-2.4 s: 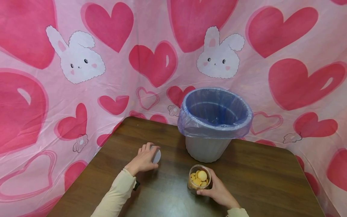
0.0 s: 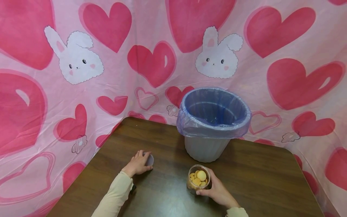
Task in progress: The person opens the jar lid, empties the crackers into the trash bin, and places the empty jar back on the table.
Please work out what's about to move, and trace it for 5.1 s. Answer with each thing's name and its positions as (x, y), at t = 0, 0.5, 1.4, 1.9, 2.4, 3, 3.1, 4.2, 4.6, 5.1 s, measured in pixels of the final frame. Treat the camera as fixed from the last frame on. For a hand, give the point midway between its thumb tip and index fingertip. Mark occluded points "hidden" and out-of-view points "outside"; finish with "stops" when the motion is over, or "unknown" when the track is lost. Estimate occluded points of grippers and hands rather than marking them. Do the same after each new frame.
left hand: (151, 162) (151, 162) (150, 163) (151, 161) (153, 154) (159, 137) (160, 133) (189, 110) (192, 105) (195, 107)

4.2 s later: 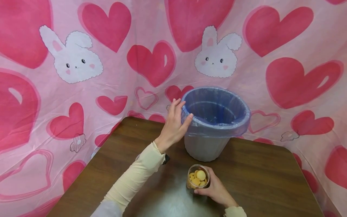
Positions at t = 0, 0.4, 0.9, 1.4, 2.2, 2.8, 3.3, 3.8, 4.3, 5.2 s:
clear plastic jar of crackers: (197, 179) (198, 180) (198, 179) (198, 179) (198, 179) (198, 180) (199, 179) (200, 178) (203, 177) (211, 173)
right hand: (198, 180) (198, 181) (198, 181) (198, 181) (198, 181) (198, 180) (199, 180) (200, 179) (202, 177) (210, 173)

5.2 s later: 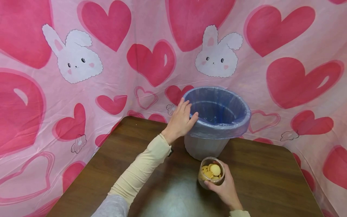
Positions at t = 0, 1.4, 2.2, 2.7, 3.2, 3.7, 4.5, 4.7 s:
clear plastic jar of crackers: (211, 173) (224, 166) (231, 162) (236, 159) (240, 156) (245, 153) (253, 148) (255, 146)
right hand: (210, 173) (226, 164) (233, 160) (238, 156) (241, 155) (248, 151) (256, 145) (258, 143)

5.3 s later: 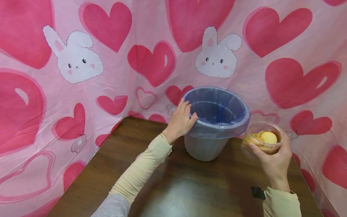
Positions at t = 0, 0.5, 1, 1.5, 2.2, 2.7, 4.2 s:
clear plastic jar of crackers: (262, 140) (265, 136) (266, 133) (268, 126) (265, 117) (263, 112) (251, 107)
right hand: (263, 137) (267, 133) (267, 130) (269, 121) (265, 113) (263, 108) (251, 106)

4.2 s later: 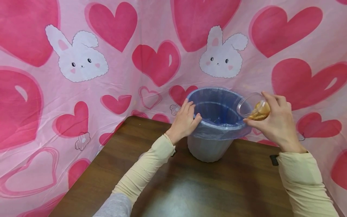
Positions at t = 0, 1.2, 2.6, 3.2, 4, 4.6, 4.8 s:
right hand: (257, 107) (251, 109) (249, 109) (249, 109) (249, 109) (249, 111) (250, 113)

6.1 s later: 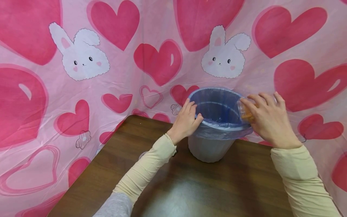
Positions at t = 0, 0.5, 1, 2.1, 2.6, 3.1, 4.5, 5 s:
clear plastic jar of crackers: (254, 108) (254, 109) (255, 110) (253, 111) (252, 112) (250, 112) (248, 113) (247, 112)
right hand: (250, 113) (254, 111) (257, 112) (256, 111) (256, 113) (255, 114) (251, 115) (251, 113)

